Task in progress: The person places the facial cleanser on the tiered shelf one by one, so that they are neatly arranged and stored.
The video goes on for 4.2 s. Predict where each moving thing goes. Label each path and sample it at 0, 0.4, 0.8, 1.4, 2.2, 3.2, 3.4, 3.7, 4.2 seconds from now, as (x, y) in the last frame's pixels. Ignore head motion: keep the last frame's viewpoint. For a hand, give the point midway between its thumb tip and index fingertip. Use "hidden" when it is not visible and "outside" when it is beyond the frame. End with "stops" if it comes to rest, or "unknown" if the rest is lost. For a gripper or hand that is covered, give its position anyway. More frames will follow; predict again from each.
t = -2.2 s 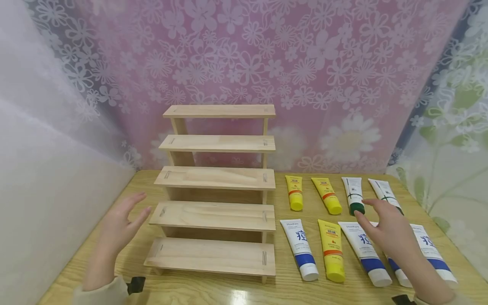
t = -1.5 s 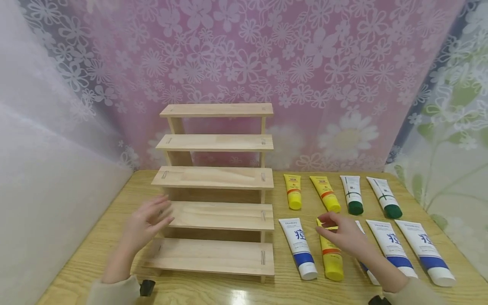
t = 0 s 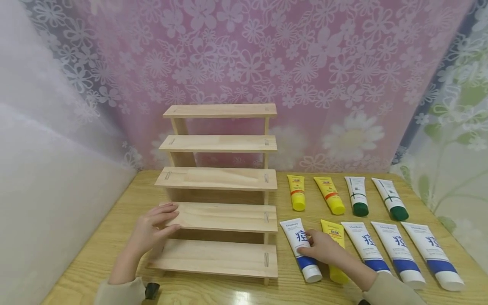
white and blue cleanser tube: (301, 247) (300, 248) (300, 245) (311, 213) (306, 162) (274, 104) (266, 97) (256, 83) (248, 74)
right hand: (305, 241) (302, 246) (305, 240) (317, 211) (312, 163) (279, 110) (272, 102) (261, 88) (252, 78)

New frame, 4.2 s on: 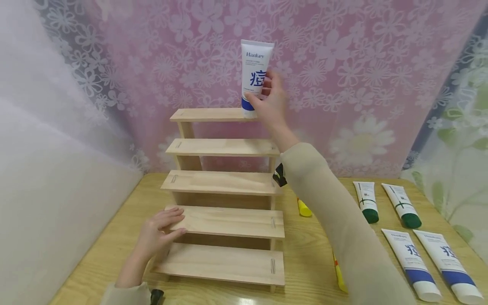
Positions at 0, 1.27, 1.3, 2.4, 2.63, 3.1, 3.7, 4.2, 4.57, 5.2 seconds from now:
white and blue cleanser tube: (255, 78) (245, 80) (244, 80) (231, 80) stops
right hand: (259, 81) (252, 94) (252, 94) (240, 94) (240, 94) (248, 98) (265, 131) (290, 158) (308, 176) (323, 203)

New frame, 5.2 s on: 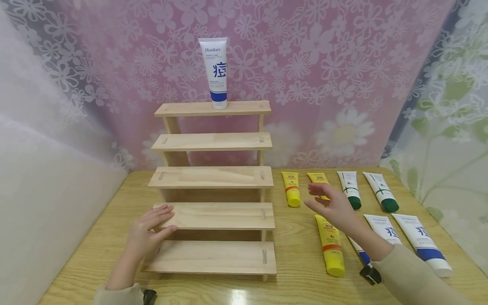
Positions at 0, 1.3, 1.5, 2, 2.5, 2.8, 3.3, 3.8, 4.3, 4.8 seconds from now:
yellow cleanser tube: (331, 244) (331, 244) (331, 244) (331, 244) (329, 244) (327, 243) (327, 243) (327, 242) (328, 235) (325, 224)
right hand: (310, 194) (339, 230) (341, 236) (340, 239) (337, 239) (334, 240) (333, 239) (332, 238) (335, 232) (331, 224)

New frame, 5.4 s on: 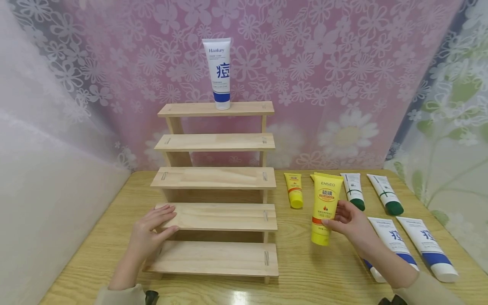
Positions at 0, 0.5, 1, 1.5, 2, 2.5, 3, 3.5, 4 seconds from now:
yellow cleanser tube: (325, 208) (318, 184) (307, 166) (284, 147) (260, 124) (228, 112) (205, 112) (197, 113) (196, 114)
right hand: (329, 207) (320, 187) (309, 169) (287, 153) (263, 132) (233, 119) (212, 117) (205, 118) (204, 119)

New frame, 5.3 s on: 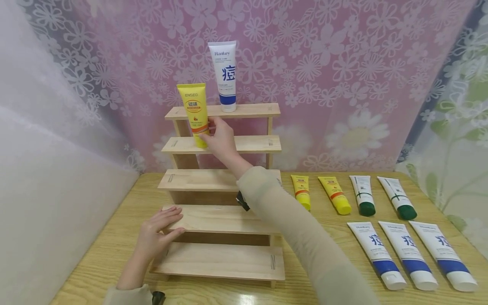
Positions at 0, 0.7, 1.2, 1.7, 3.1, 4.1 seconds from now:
right hand: (208, 127) (210, 126) (227, 128) (254, 142) (318, 195) (352, 217)

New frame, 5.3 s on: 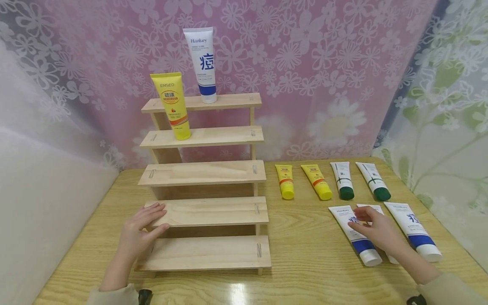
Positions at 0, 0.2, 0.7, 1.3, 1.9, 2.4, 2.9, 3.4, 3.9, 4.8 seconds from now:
white and blue cleanser tube: (355, 234) (355, 234) (355, 234) (353, 233) (352, 234) (351, 232) (346, 217) (332, 195) (312, 171) (275, 134)
right hand: (354, 216) (355, 218) (356, 223) (354, 223) (353, 227) (353, 225) (349, 213) (335, 190) (314, 167) (278, 133)

